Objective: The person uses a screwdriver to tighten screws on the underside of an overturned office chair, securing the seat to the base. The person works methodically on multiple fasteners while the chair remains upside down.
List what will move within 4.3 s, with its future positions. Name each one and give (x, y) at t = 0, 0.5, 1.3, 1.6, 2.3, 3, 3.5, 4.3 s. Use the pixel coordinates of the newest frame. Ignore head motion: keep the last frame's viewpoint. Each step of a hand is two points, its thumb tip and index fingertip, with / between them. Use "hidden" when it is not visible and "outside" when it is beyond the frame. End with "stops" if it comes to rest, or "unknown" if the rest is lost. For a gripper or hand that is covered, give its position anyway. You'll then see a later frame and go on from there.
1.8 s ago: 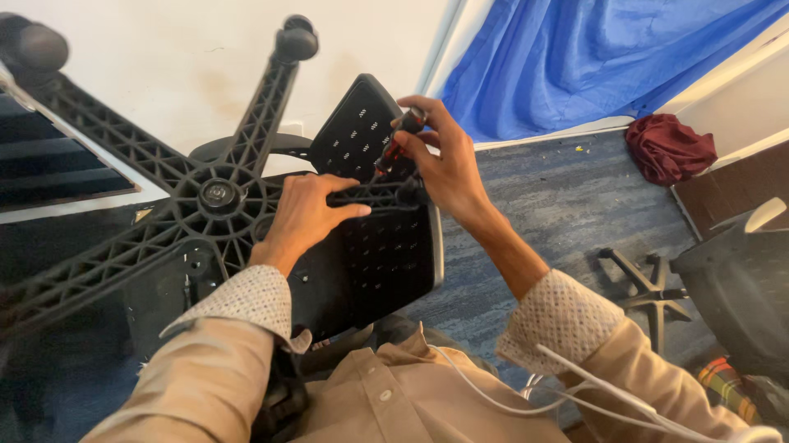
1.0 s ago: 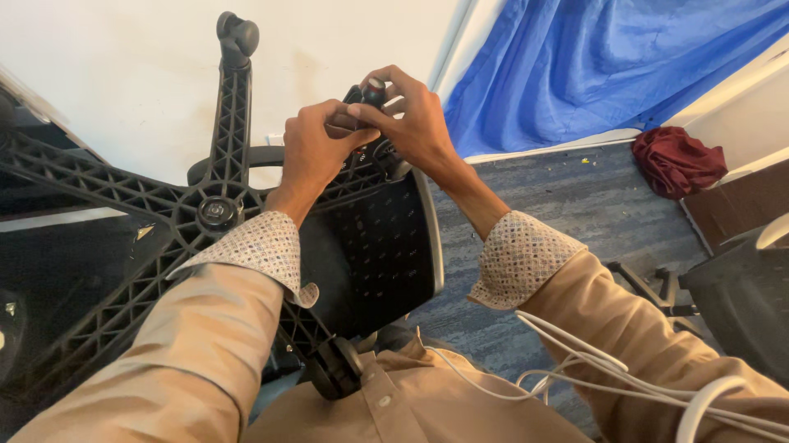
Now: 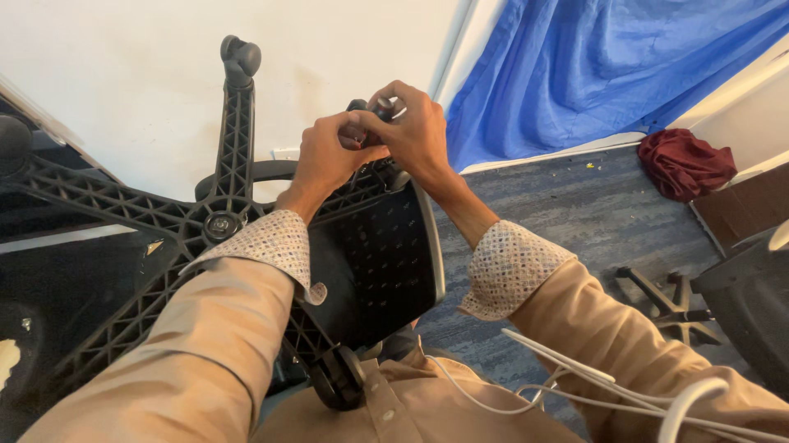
left hand: (382, 153)/(373, 134) (390, 152)/(376, 146) (387, 141)/(383, 138) (381, 141)/(367, 127) (342, 221)/(324, 209) (351, 166)/(343, 147) (378, 153)/(370, 141) (389, 157)/(373, 145)
right hand: (362, 118)/(378, 110) (367, 121)/(388, 102) (368, 110)/(373, 88) (369, 115)/(384, 99) (358, 114)/(358, 99) (363, 116)/(366, 95) (365, 119)/(362, 89) (363, 121)/(382, 117)

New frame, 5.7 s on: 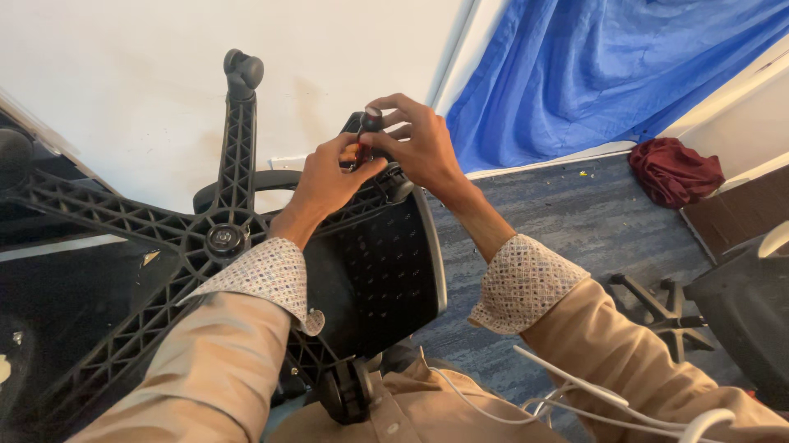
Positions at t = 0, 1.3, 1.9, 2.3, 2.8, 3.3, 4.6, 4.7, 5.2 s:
left hand: (381, 165)/(368, 149) (375, 159)/(367, 149) (375, 155)/(369, 146) (386, 156)/(376, 148) (396, 160)/(382, 151) (398, 162)/(386, 151) (384, 156)/(378, 152) (386, 151)/(383, 147) (384, 152)/(378, 143)
right hand: (362, 136)/(371, 107) (361, 130)/(378, 107) (369, 131)/(377, 100) (368, 136)/(396, 118) (372, 134)/(402, 119) (375, 133)/(397, 119) (377, 125)/(390, 114) (381, 128)/(385, 103) (380, 131)/(388, 101)

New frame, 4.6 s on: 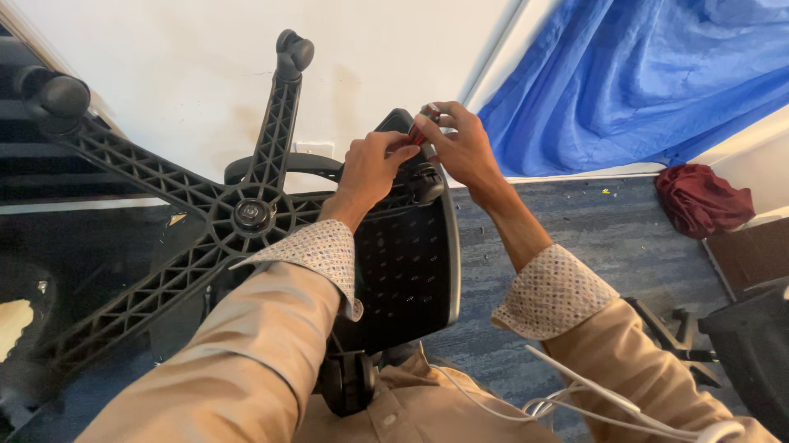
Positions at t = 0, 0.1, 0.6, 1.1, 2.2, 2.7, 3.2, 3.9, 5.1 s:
red and black screwdriver: (412, 138) (413, 140) (408, 138) (406, 160) (401, 167) (406, 168) stops
left hand: (417, 150)/(410, 145) (420, 146)/(416, 141) (417, 147)/(411, 137) (388, 171)/(403, 178) (385, 171)/(389, 185) (390, 172)/(390, 187) (395, 170)/(393, 186) (397, 169)/(399, 186) (395, 154)/(397, 176)
right hand: (415, 119)/(428, 109) (420, 122)/(425, 97) (417, 124)/(428, 96) (408, 137)/(422, 130) (401, 155)/(434, 166) (401, 156)/(436, 174) (405, 160)/(431, 164) (399, 157)/(442, 175) (397, 145)/(441, 168)

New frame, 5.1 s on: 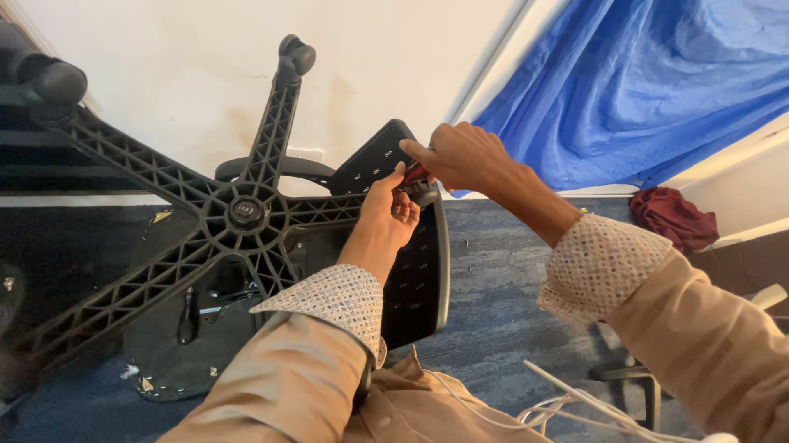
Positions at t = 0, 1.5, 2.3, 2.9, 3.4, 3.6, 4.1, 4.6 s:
right hand: (406, 151)/(447, 176) (421, 161)/(437, 165) (420, 156)/(447, 164) (412, 165)/(422, 157) (416, 161)/(429, 157) (422, 156)/(441, 166) (426, 163)/(430, 159) (424, 167)/(423, 155)

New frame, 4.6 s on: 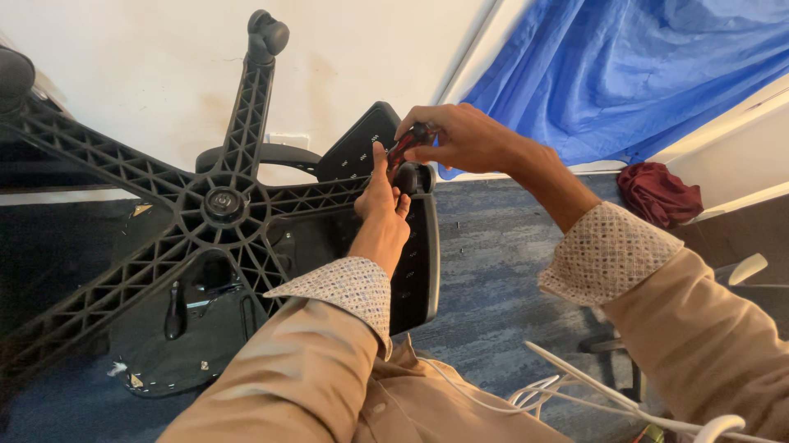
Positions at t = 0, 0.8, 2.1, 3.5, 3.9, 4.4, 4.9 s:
red and black screwdriver: (398, 151) (405, 154) (397, 154) (401, 177) (405, 179) (406, 180) (413, 184)
left hand: (381, 146)/(395, 172) (385, 159)/(383, 163) (380, 153)/(393, 177) (382, 174)/(389, 180) (387, 182)/(393, 178) (388, 183)/(390, 181) (394, 185)/(393, 184)
right hand: (410, 155)/(409, 142) (406, 130)/(435, 162) (400, 162)/(408, 150) (394, 178)/(413, 177) (408, 176)/(434, 188) (409, 165)/(427, 184) (416, 168)/(447, 190)

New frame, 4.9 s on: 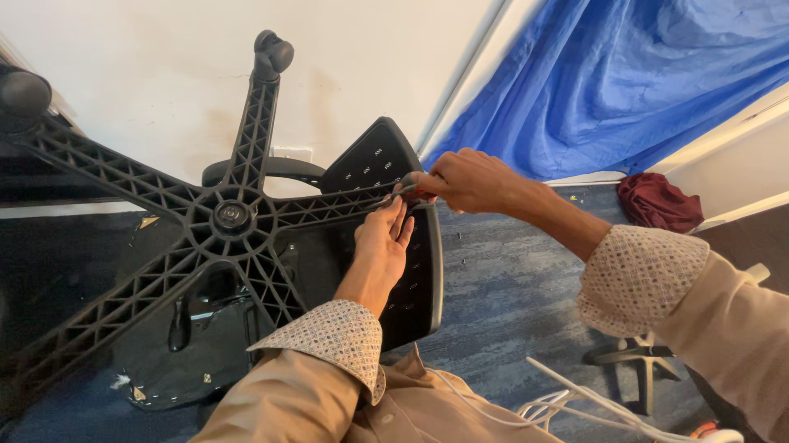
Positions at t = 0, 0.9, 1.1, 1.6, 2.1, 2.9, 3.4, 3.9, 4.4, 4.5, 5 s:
left hand: (393, 195)/(393, 194) (385, 187)/(392, 193) (389, 187)/(391, 195) (392, 190)/(392, 192) (389, 188)/(394, 187) (383, 181)/(390, 198) (388, 189)/(390, 198) (389, 191)/(392, 195) (392, 188)/(392, 192) (392, 184)/(393, 195) (387, 190)/(384, 194)
right hand: (415, 178)/(446, 199) (410, 189)/(423, 187) (407, 184)/(415, 180) (410, 170)/(436, 194) (408, 182)/(438, 203) (399, 192)/(411, 185) (403, 183)/(423, 194) (409, 172)/(428, 200) (409, 173)/(434, 204) (408, 168)/(430, 200) (404, 168)/(429, 198)

